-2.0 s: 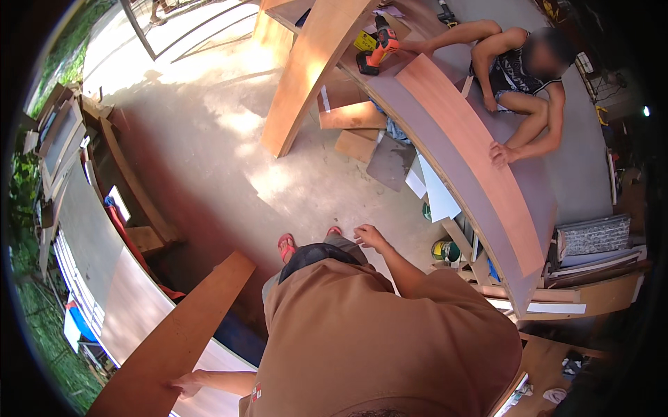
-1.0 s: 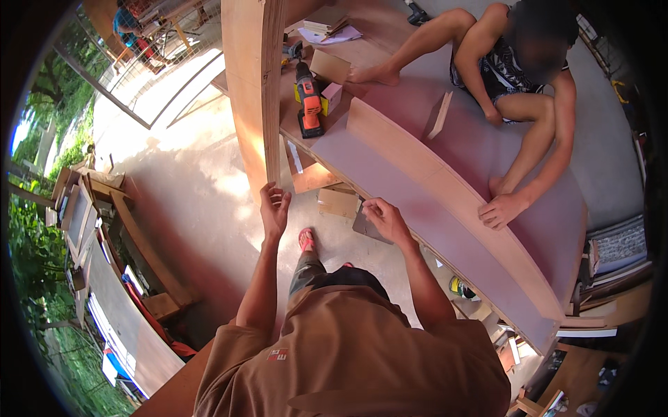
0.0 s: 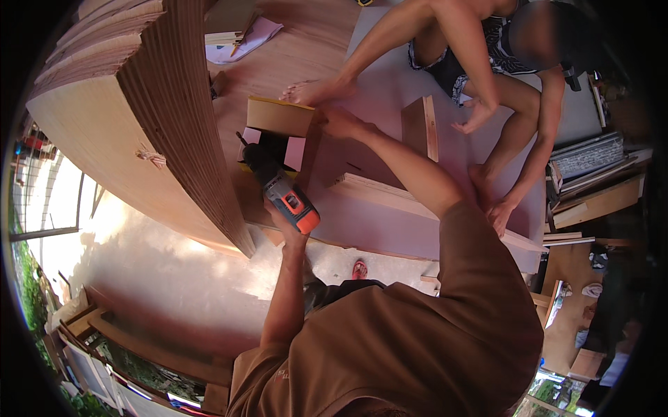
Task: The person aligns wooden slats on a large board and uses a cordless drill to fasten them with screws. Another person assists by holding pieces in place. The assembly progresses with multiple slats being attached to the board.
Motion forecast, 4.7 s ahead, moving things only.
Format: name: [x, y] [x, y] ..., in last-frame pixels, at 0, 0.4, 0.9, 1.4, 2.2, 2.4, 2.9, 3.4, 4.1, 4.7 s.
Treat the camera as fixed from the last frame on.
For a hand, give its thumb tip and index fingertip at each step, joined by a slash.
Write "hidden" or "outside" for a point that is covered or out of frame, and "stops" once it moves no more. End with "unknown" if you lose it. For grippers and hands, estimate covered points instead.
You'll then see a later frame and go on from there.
orange and black cordless drill: [284, 194] [270, 191] [333, 295] [387, 320] [396, 347] [399, 350] [384, 353] [402, 324] [402, 310] [411, 308]
black screw: hidden [442, 210] [438, 225] [459, 241] [468, 281] [437, 259] [402, 261] [384, 237] [366, 240] [370, 249]
short plywood piece: [421, 129] [421, 129] [421, 129] [421, 129] [421, 129] [421, 129] [421, 129] [424, 183] [433, 168] [447, 169]
left hand: [302, 193]/[273, 188] [286, 189]/[269, 184] [343, 287]/[331, 273] [391, 321]/[382, 315] [397, 347]/[392, 341] [401, 350]/[397, 344] [390, 347]/[382, 344] [411, 320]/[398, 318] [414, 304]/[395, 301] [423, 302]/[401, 301]
right hand: [321, 128]/[313, 121] [450, 209]/[439, 204] [439, 231]/[432, 229] [460, 245]/[451, 247] [467, 289]/[456, 294] [473, 290]/[458, 293] [483, 213]/[481, 206] [443, 182]/[435, 181] [438, 204]/[435, 203] [447, 205]/[448, 200]

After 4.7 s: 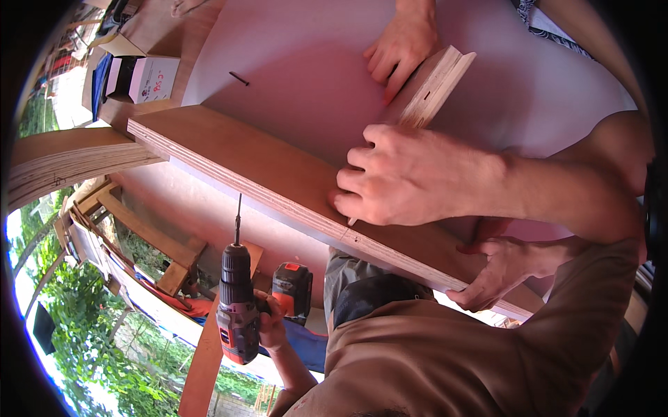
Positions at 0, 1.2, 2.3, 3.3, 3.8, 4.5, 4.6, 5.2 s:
orange and black cordless drill: [243, 311] [256, 303] [269, 268] [256, 284] [291, 288] [280, 285] [279, 285] [285, 271]
black screw: [239, 204] [279, 184] [287, 186] [309, 209] [336, 226] [326, 225] [328, 224] [331, 208]
short plywood piece: [413, 115] [376, 115] [377, 118] stops
left hand: [264, 314]/[249, 292] [273, 313]/[275, 294] [285, 276]/[280, 259] [270, 293]/[267, 280] [304, 302]/[303, 282] [291, 299]/[295, 278] [292, 299]/[297, 279] [296, 287]/[305, 264]
right hand: [368, 197]/[374, 188] [352, 181]/[343, 177] [356, 176]/[336, 167] [308, 215]/[312, 209] [340, 239]/[333, 215] [325, 229]/[316, 220] [326, 230]/[317, 220] [329, 217]/[318, 202]

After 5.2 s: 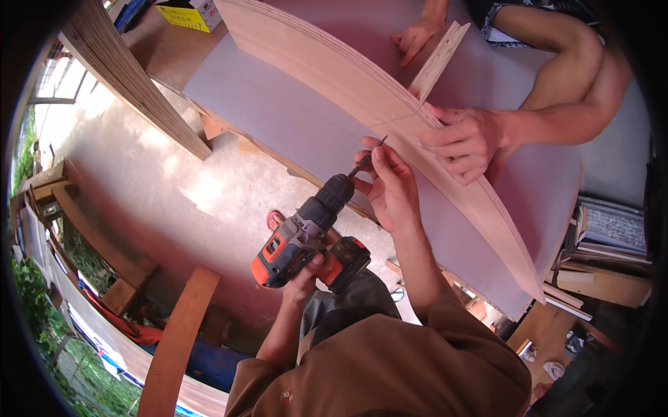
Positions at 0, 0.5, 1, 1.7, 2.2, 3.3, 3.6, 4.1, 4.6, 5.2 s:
orange and black cordless drill: [300, 242] [315, 240] [318, 238] [319, 235] [316, 237] [309, 238] [309, 239] [308, 240] stops
black screw: [380, 143] [386, 127] [390, 123] [386, 125] [385, 132] [380, 135] [380, 138] stops
left hand: [318, 256]/[321, 235] [337, 255]/[339, 231] [343, 248]/[347, 238] [342, 247]/[349, 234] [337, 250]/[343, 229] [332, 252]/[340, 233] [332, 254]/[340, 235] [330, 254]/[339, 234] [328, 258]/[339, 235] [327, 261]/[338, 237]
right hand: [380, 149]/[363, 141] [386, 137]/[366, 140] [392, 131]/[371, 135] [382, 141]/[361, 141] [439, 86]/[439, 72] [418, 106]/[416, 106] [416, 106]/[415, 106] [416, 107]/[411, 107] [420, 104]/[412, 104] [418, 109]/[413, 110]

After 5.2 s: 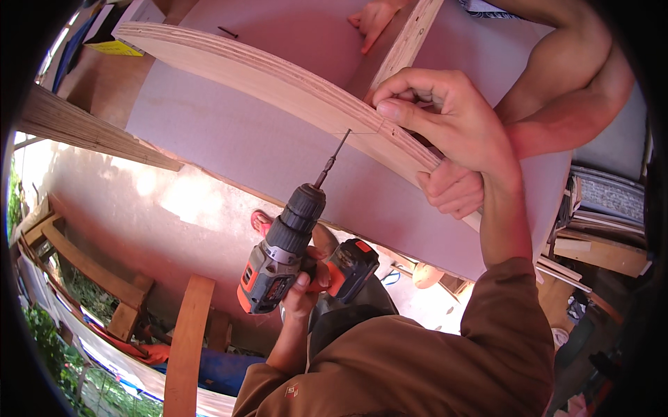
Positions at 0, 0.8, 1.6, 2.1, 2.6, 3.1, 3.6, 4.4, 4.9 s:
orange and black cordless drill: [280, 264] [276, 263] [275, 262] [276, 262] [287, 265] [287, 264] [288, 262] [290, 259] [291, 254]

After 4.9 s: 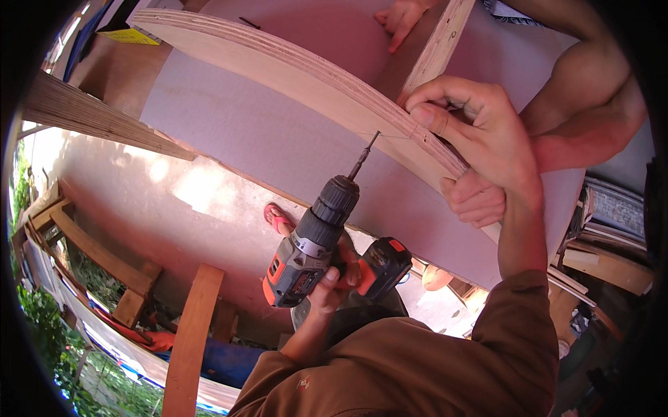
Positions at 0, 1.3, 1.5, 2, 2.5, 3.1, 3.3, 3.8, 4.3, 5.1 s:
orange and black cordless drill: [311, 254] [321, 260] [323, 258] [325, 255] [329, 249] [332, 243] [331, 237] [337, 231] [349, 239] [346, 231]
black screw: [374, 140] [384, 144] [390, 143] [392, 144] [395, 140] [393, 134] [388, 132] [392, 130] [403, 132] [399, 127]
short plywood piece: [434, 50] [439, 56] [439, 57] [441, 57] [441, 59] [436, 55] [435, 56] [447, 60] [462, 66] [463, 63]
left hand: [334, 275]/[345, 255] [344, 275]/[355, 257] [344, 276]/[358, 257] [348, 273]/[363, 258] [351, 268]/[368, 258] [348, 256]/[367, 246] [348, 253]/[361, 234] [353, 250]/[362, 218] [364, 252]/[378, 240] [361, 244]/[374, 236]
right hand: [415, 111]/[414, 112] [424, 111]/[423, 111] [427, 106]/[422, 107] [428, 110]/[425, 109] [429, 108]/[425, 108] [425, 108]/[420, 105] [424, 109]/[419, 108] outside outside/[490, 7] outside/[490, 6]

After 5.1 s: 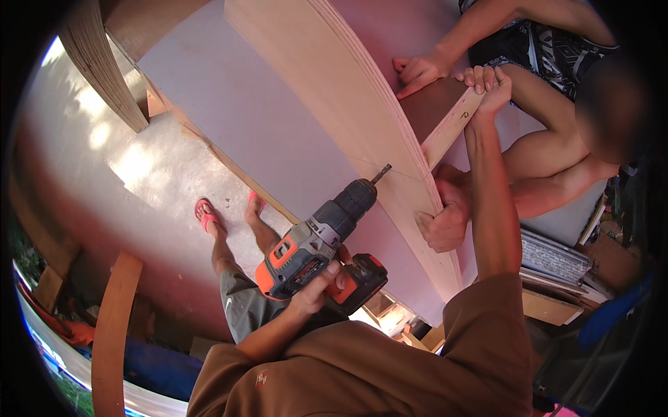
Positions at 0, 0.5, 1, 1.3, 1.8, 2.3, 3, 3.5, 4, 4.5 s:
orange and black cordless drill: [311, 248] [302, 245] [294, 240] [286, 240] [171, 213] [189, 141] [171, 147] [430, 150] stops
short plywood piece: [447, 123] [437, 119] [423, 111] [414, 105] [436, 121] [428, 109] [453, 120] [453, 120] [422, 115] [428, 115]
long pale plywood slat: [395, 172] [395, 172] [395, 172] [395, 172] [395, 172] [395, 172] [395, 172] [324, 187] [317, 200] [323, 202]
left hand: [334, 263]/[343, 257] [330, 265]/[336, 256] [321, 259]/[329, 256] [313, 259]/[325, 252] [230, 218]/[208, 188] [261, 128]/[229, 107] [245, 153]/[229, 128] [506, 244]/[443, 193] [409, 166]/[382, 143] [398, 165]/[380, 148]
right hand: [496, 69]/[491, 87] [493, 65]/[486, 84] [485, 62]/[478, 81] [476, 57]/[470, 77] [456, 81]/[455, 67] [405, 166]/[402, 161] [478, 185]/[486, 174] [416, 258]/[432, 233] [407, 250]/[422, 224] [414, 250]/[422, 225]

